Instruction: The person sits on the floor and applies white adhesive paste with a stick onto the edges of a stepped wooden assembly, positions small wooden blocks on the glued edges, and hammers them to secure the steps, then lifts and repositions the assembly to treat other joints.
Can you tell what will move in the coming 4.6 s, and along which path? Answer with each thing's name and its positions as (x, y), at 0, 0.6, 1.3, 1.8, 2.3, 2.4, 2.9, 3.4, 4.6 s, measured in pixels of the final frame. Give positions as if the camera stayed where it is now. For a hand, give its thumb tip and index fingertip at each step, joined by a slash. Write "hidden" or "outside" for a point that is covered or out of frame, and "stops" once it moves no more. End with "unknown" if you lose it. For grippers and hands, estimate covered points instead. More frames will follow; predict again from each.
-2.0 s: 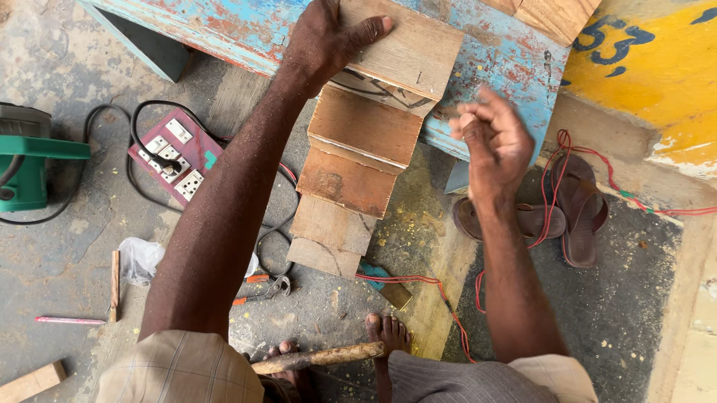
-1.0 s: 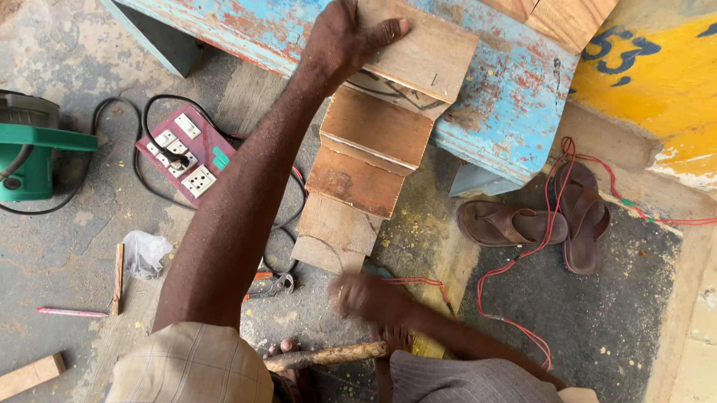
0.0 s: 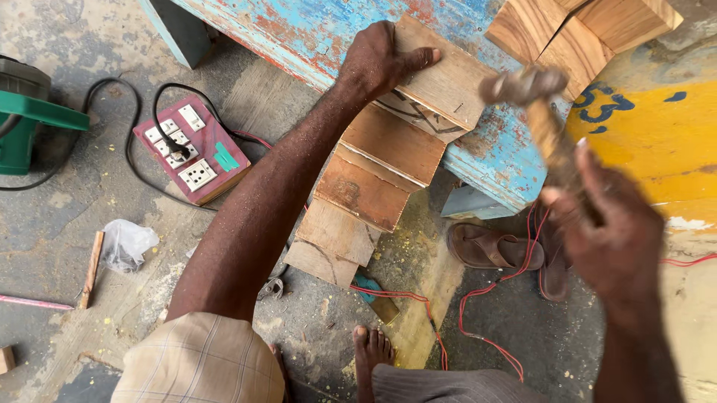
stepped wooden assembly: (365, 188) (365, 188) (365, 188) (373, 185) (376, 191) (379, 189) (350, 209) (421, 236) (465, 234)
small plywood board: (439, 76) (441, 74) (441, 74) (427, 95) (419, 103) (418, 101) (375, 85) (478, 137) (495, 156)
wooden-handled ball-peen hammer: (555, 146) (547, 125) (553, 138) (508, 118) (509, 127) (505, 129) (462, 230) (514, 254) (625, 211)
left hand: (436, 58)/(395, 55) (439, 57)/(398, 56) (437, 56)/(394, 53) (423, 65)/(398, 78) (420, 62)/(384, 97) (422, 61)/(390, 94) (343, 39)/(364, 56) (440, 90)/(453, 113) (503, 111)/(477, 132)
right hand: (554, 199)/(587, 155) (564, 166)/(582, 124) (516, 145)/(521, 128) (472, 138)/(467, 145) (451, 138)/(446, 148) (448, 141)/(443, 151) (411, 227)/(420, 224) (461, 242)/(475, 248) (523, 196)/(532, 205)

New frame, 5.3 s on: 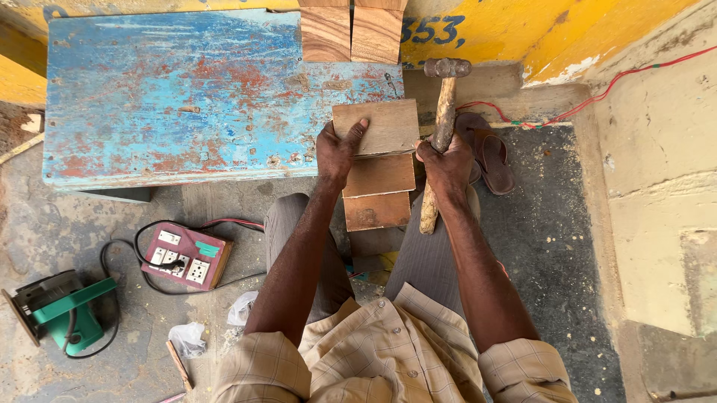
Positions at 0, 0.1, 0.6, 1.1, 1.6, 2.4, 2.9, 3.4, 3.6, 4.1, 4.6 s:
wooden-handled ball-peen hammer: (439, 143) (440, 143) (441, 136) (437, 133) (440, 136) (432, 134) (433, 131) (467, 123) (444, 143) (444, 146) (448, 132)
right hand: (418, 141)/(427, 141) (419, 140)/(428, 139) (419, 132)/(428, 126) (416, 133)/(424, 125) (418, 135)/(426, 128) (410, 135)/(420, 133) (411, 130)/(420, 128) (458, 139)/(478, 94) (448, 162)/(452, 127) (448, 163)/(451, 128) (449, 152)/(457, 116)

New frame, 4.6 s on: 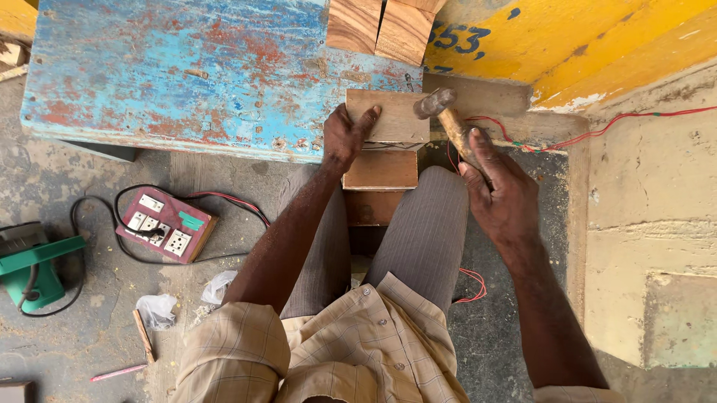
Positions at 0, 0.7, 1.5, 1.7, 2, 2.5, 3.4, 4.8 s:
stepped wooden assembly: (378, 194) (378, 192) (378, 194) (377, 195) (377, 193) (378, 193) (378, 193) (397, 195)
small plywood board: (388, 116) (387, 116) (387, 118) (388, 118) (388, 118) (389, 118) (388, 118) (419, 115)
wooden-handled ball-peen hammer: (464, 146) (449, 162) (469, 150) (448, 164) (444, 166) (474, 156) (452, 161) (455, 166)
left hand: (379, 106)/(367, 115) (379, 109)/(363, 120) (377, 109)/(366, 114) (377, 107)/(369, 115) (377, 111)/(365, 118) (378, 112)/(365, 118) (377, 110)/(367, 111) (414, 93)/(410, 96)
right hand: (462, 166)/(476, 132) (457, 171)/(467, 141) (467, 175)/(482, 144) (454, 178)/(464, 148) (457, 181)/(471, 150) (459, 175)/(476, 146) (455, 183)/(469, 158) (440, 142)/(449, 134)

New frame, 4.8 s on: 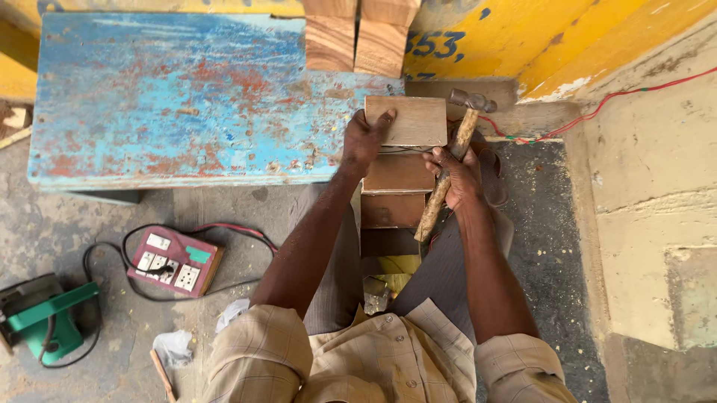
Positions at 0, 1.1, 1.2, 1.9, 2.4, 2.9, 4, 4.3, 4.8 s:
wooden-handled ball-peen hammer: (449, 166) (470, 161) (473, 161) (498, 159) (449, 163) (440, 159) (442, 153) (463, 151) (463, 155)
left hand: (397, 100)/(395, 103) (382, 145)/(386, 121) (380, 145)/(387, 121) (381, 148)/(385, 128) (379, 150)/(385, 128) (374, 152)/(388, 128) (371, 158)/(389, 128) (382, 153)/(388, 126) (383, 150)/(389, 125)
right hand: (430, 144)/(439, 135) (458, 146)/(469, 140) (458, 146)/(467, 139) (474, 143)/(485, 140) (450, 185)/(464, 155) (448, 186)/(459, 157) (451, 178)/(459, 149) (455, 180)/(468, 150) (453, 184)/(460, 161)

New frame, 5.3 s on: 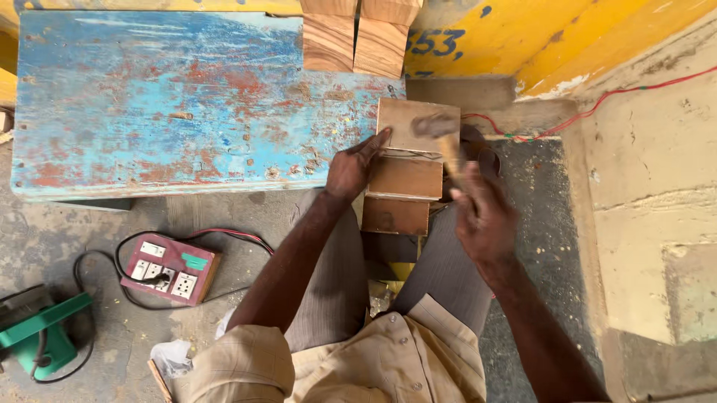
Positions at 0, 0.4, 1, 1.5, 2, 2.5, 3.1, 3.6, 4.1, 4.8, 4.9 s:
stepped wooden assembly: (399, 206) (399, 206) (392, 210) (394, 204) (393, 203) (356, 203) (164, 350) (165, 387) outside outside outside
small plywood board: (418, 127) (419, 128) (421, 122) (421, 109) (422, 107) (355, 98) hidden hidden hidden hidden hidden
wooden-handled ball-peen hammer: (454, 166) (545, 259) (490, 283) (490, 283) hidden hidden hidden hidden hidden hidden hidden
left hand: (381, 152)/(389, 127) (383, 155)/(387, 129) (380, 156)/(367, 152) (381, 141)/(371, 137) (382, 142)/(375, 135) (296, 176)/(273, 149) outside/(285, 382) outside outside outside outside
right hand: (451, 193)/(455, 167) (543, 235)/(539, 229) (422, 174)/(439, 135) (448, 146)/(456, 117) (431, 200)/(427, 180) (384, 184)/(388, 172) (158, 319)/(155, 307) (151, 359)/(150, 344) (77, 388)/(87, 375) outside outside

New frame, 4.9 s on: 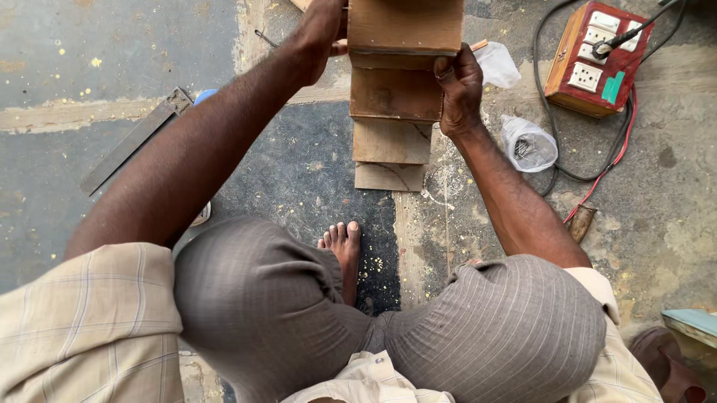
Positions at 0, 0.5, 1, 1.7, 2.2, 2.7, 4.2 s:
stepped wooden assembly: (398, 90) (394, 88) (401, 80) (546, 76) (516, 79) (479, 63) (448, 61)
left hand: outside/(365, 8) outside/(373, 5) outside/(371, 1) (521, 133)/(535, 97) (390, 81)/(389, 87) (348, 188)/(352, 187) (374, 10)/(394, 30)
right hand: (435, 45)/(435, 24) (433, 51)/(428, 15) (459, 20)/(449, 25) (587, 178)/(587, 91) (569, 75)/(587, 38) (507, 63)/(521, 28) (454, 98)/(471, 53)

